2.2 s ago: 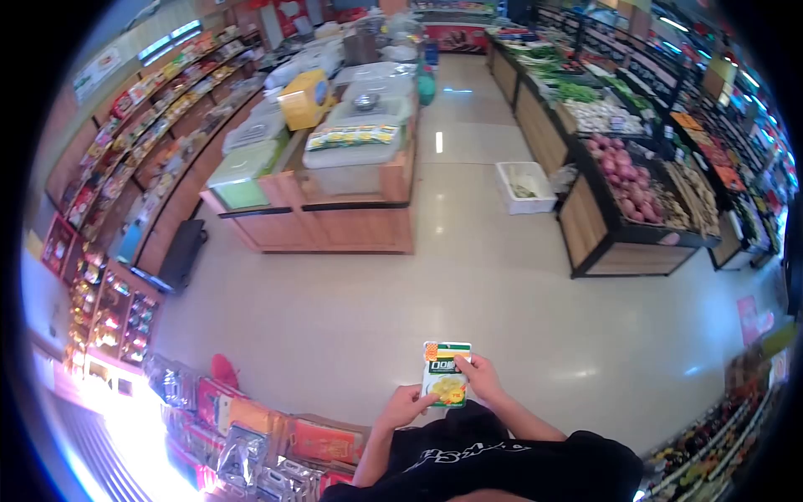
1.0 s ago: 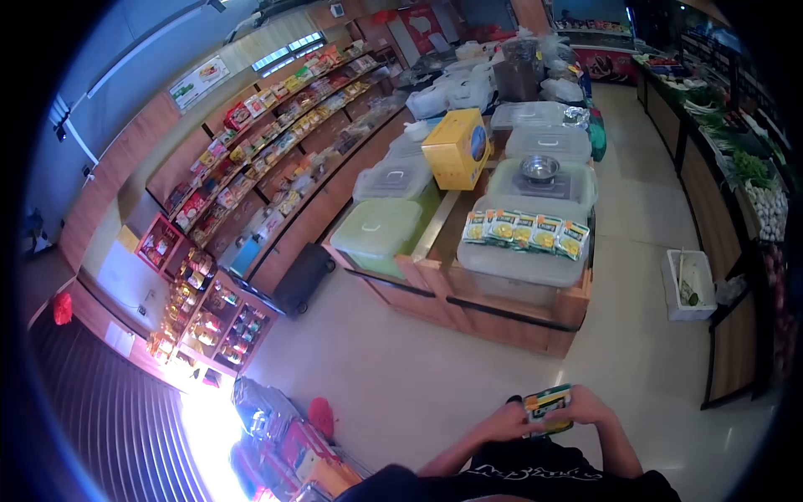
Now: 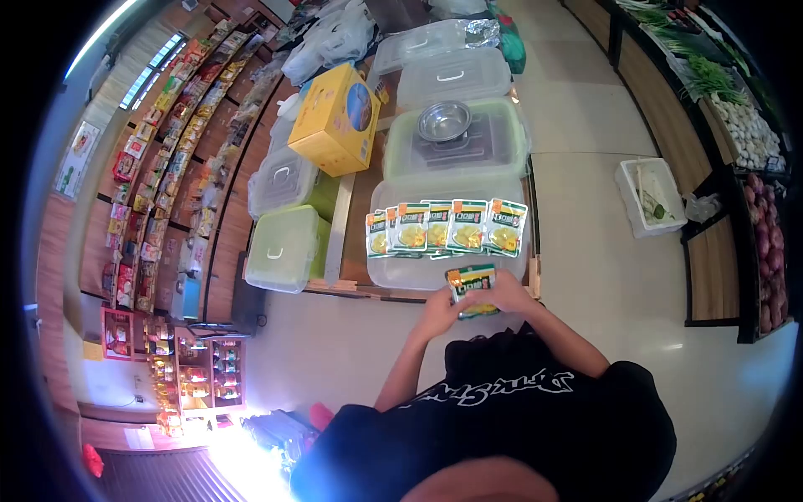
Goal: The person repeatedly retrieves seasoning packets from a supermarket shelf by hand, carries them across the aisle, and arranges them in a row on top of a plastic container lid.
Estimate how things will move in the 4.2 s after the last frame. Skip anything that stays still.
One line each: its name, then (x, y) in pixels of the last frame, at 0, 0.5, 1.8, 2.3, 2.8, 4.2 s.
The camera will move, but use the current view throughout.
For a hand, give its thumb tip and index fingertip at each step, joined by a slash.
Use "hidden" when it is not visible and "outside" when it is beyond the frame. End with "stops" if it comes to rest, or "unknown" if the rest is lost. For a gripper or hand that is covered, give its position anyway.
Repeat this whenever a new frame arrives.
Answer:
green and white seasoning packet: (474, 290) (459, 240) (533, 390) outside outside hidden
left hand: (472, 299)/(468, 293) (456, 246)/(442, 245) (538, 384)/(540, 382) outside outside unknown
right hand: (471, 294)/(472, 285) (469, 241)/(476, 234) (559, 387)/(551, 381) outside outside unknown

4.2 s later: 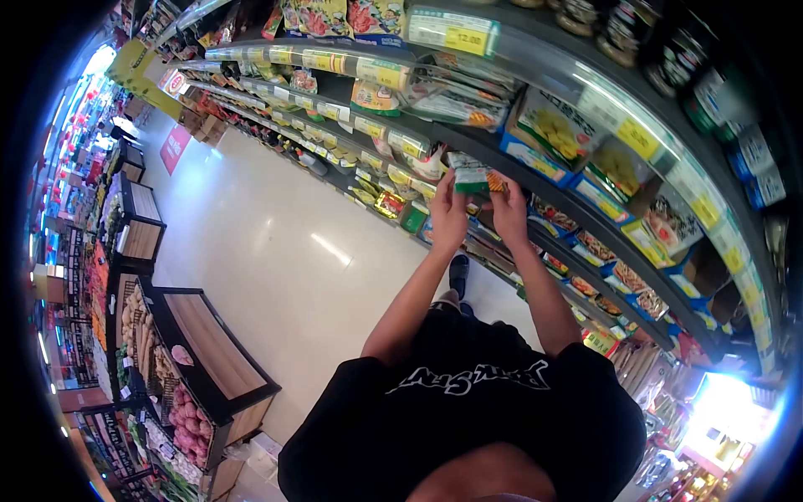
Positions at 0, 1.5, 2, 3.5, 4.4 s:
left hand: (460, 186)/(455, 170) (420, 312)/(419, 305) (399, 454)/(401, 440) outside outside
right hand: (493, 187)/(492, 173) (417, 307)/(407, 295) (400, 441)/(389, 438) outside outside

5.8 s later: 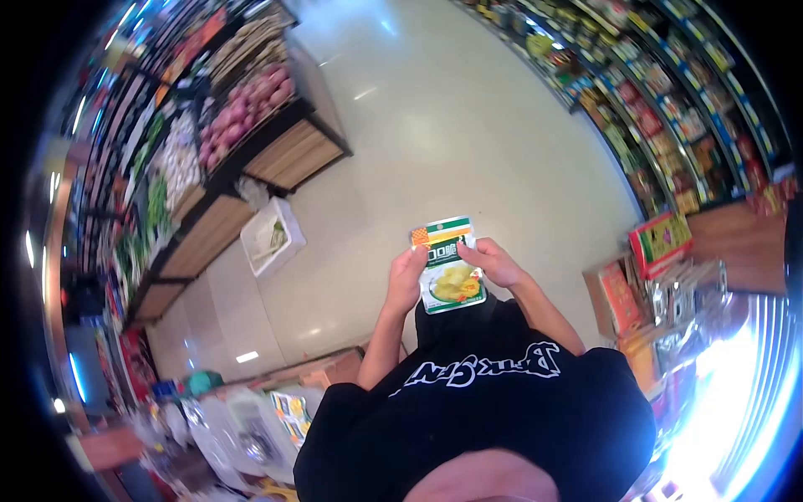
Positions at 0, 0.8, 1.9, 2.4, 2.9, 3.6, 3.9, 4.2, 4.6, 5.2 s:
green and white seasoning packet: (448, 265) (584, 32) outside hidden hidden hidden hidden hidden hidden hidden
left hand: (420, 248)/(440, 246) (557, 58)/(553, 69) (644, 14)/(637, 5) (651, 15)/(651, 15) (655, 15)/(656, 16) (631, 40)/(635, 48) (629, 71)/(640, 80) (626, 126)/(634, 134) (624, 267)/(631, 254) (527, 405)/(539, 389)
right hand: (459, 248)/(446, 259) (574, 69)/(566, 82) (657, 20)/(657, 17) (653, 24)/(654, 24) (655, 18)/(655, 23) (639, 48)/(634, 47) (646, 77)/(644, 83) (647, 130)/(644, 135) (645, 258)/(636, 255) (548, 391)/(545, 390)

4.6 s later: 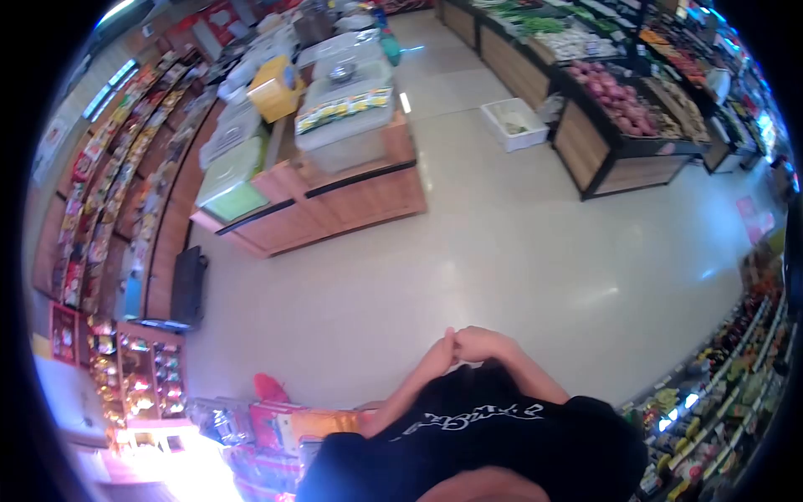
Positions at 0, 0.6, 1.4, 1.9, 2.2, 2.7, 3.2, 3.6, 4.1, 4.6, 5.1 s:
green and white seasoning packet: (379, 97) (379, 97) (379, 97) (379, 96) (380, 98) (394, 99) (488, 162) (541, 249) (638, 351) (663, 421) (688, 476)
left hand: (451, 330)/(459, 355) (352, 233)/(360, 251) (368, 126)/(370, 135) (301, 34)/(304, 35) (296, 32)/(297, 27) (384, 100)/(384, 106) (484, 148)/(476, 160) (548, 233)/(533, 234) (645, 338)/(633, 337) (672, 410)/(664, 408) (695, 470)/(700, 470)
right hand: (454, 355)/(458, 353) (361, 243)/(362, 245) (368, 130)/(372, 132) (376, 95)/(387, 97) (379, 96)/(388, 96) (395, 89)/(400, 91) (493, 160)/(485, 165) (547, 255)/(533, 262) (644, 361)/(630, 364) (662, 430)/(652, 430) (679, 485)/(679, 489)

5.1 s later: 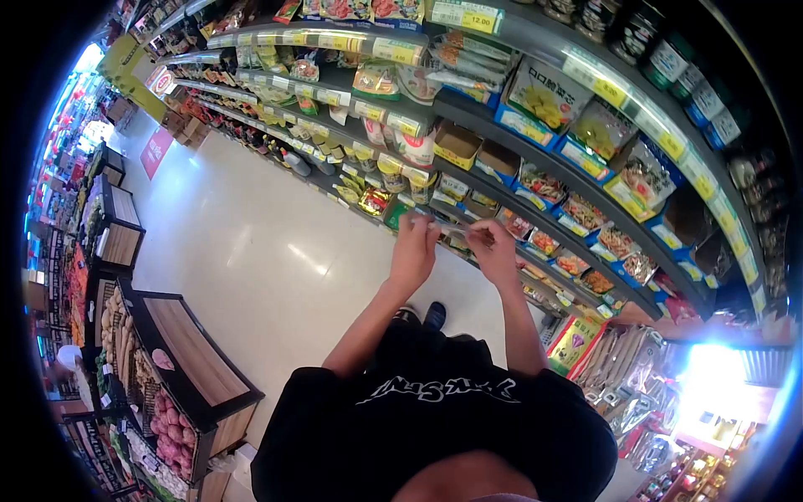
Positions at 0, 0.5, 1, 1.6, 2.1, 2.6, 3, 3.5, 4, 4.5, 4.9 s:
left hand: (436, 233)/(429, 216) (473, 137)/(470, 129) (475, 110)/(479, 102) (417, 252)/(411, 257) (385, 415)/(388, 405) outside outside outside outside outside outside
right hand: (470, 237)/(475, 231) (478, 146)/(483, 133) (489, 149)/(494, 140) (408, 264)/(407, 257) (389, 418)/(379, 420) outside outside outside outside outside outside

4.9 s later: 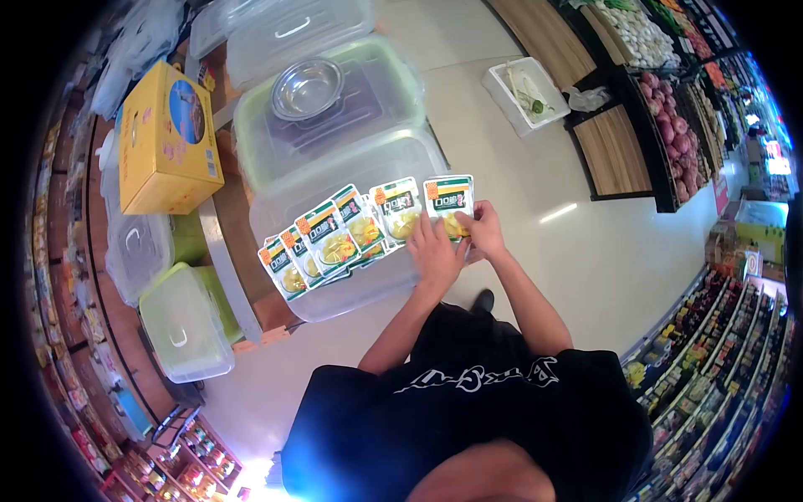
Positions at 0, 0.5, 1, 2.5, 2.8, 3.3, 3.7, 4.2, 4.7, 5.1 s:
green and white seasoning packet: (449, 206) (540, 271) (616, 391) (639, 459) (643, 467) hidden hidden hidden hidden hidden
left hand: (463, 241)/(439, 220) (530, 281)/(525, 270) (618, 395)/(617, 390) (647, 455)/(649, 455) (650, 464)/(652, 465) (646, 470)/(647, 471) (639, 473)/(641, 474) (641, 476)/(641, 476) (652, 458)/(654, 450) (621, 454)/(620, 450)
right hand: (458, 213)/(467, 210) (559, 286)/(561, 279) (620, 405)/(620, 403) (635, 465)/(633, 465) (635, 473)/(639, 474) (634, 473)/(634, 475) (633, 473)/(631, 474) (639, 473)/(637, 473) (649, 451)/(651, 448) (620, 466)/(622, 459)

